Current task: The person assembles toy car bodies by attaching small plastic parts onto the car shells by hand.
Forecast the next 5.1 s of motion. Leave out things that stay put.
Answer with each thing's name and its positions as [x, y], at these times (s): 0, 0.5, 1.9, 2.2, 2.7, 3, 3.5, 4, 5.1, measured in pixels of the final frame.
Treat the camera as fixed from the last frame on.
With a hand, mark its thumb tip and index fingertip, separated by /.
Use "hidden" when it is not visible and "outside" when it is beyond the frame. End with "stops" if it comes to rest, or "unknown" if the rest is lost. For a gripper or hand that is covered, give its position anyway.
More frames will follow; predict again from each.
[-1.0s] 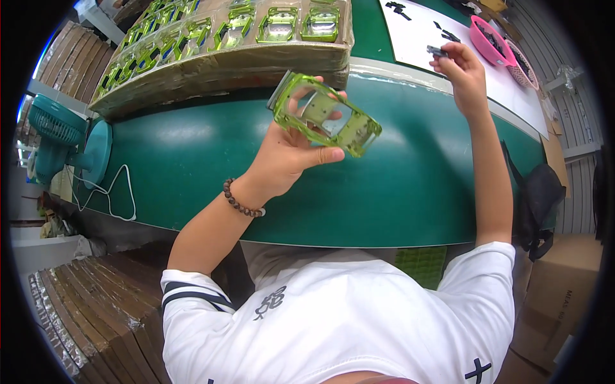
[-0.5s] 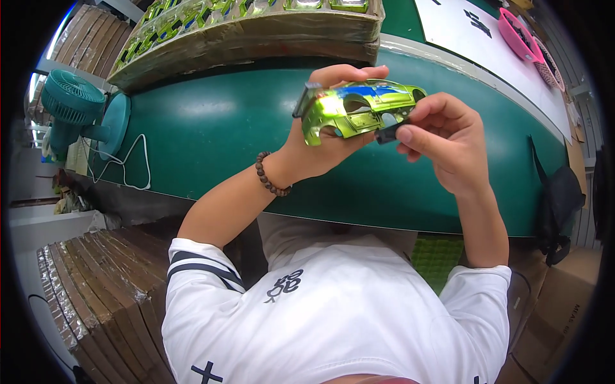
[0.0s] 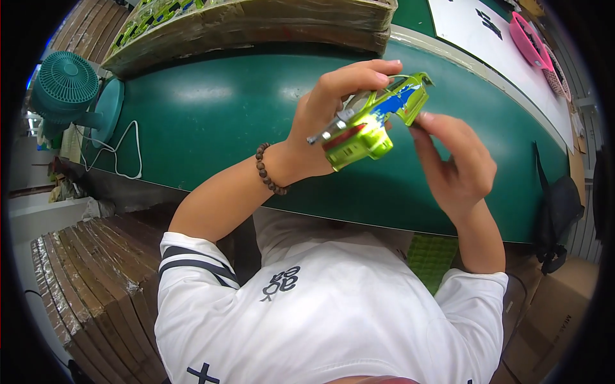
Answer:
green toy car shell: [373, 120] [375, 124] [411, 95] [386, 103] [382, 111] [385, 116] [394, 110] [391, 160] [381, 160]
small black plastic part: [415, 124] [376, 132] hidden hidden hidden hidden hidden hidden hidden
left hand: [390, 134]/[381, 78] [388, 153]/[379, 84] [372, 108]/[356, 53] [375, 123]/[378, 116] [370, 133]/[370, 126] [373, 136]/[374, 132] [366, 107]/[376, 107] [368, 83]/[394, 108] [378, 105]/[398, 128]
right hand: [423, 129]/[421, 116] [394, 156]/[392, 135] [407, 117]/[407, 90] [400, 129]/[402, 104] [397, 136]/[400, 135] [396, 142]/[397, 138] [400, 149]/[397, 87] [417, 121]/[421, 102] [390, 125]/[404, 76]

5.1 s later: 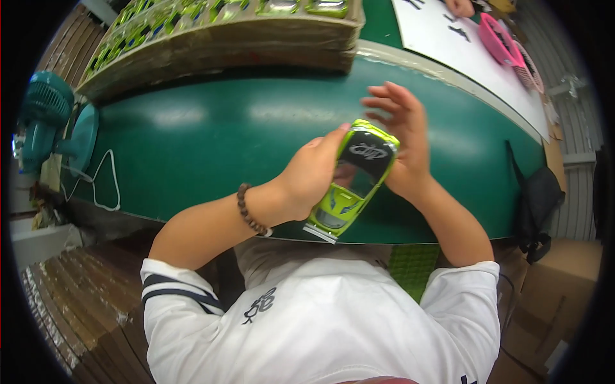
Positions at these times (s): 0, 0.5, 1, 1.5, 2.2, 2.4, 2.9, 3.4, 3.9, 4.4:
green toy car shell: [353, 180] [369, 202] [366, 152] [381, 153] [375, 192] [360, 203] [358, 201] [362, 210] [359, 202] [353, 215]
left hand: [347, 125]/[368, 146] [355, 161]/[382, 176] [354, 103]/[375, 110] [356, 142]/[362, 101] [352, 168]/[364, 134] [353, 192]/[355, 158] [358, 185]/[352, 156] [356, 188]/[354, 166] [352, 178]/[353, 158] [353, 179]/[345, 176]
right hand: [360, 145]/[372, 94] [338, 211]/[314, 160] [354, 151]/[338, 119] [394, 110]/[360, 132] [387, 164]/[373, 142] [380, 197]/[366, 165] [365, 188]/[364, 168] [368, 186]/[372, 172] [367, 177]/[363, 162] [357, 186]/[363, 174]

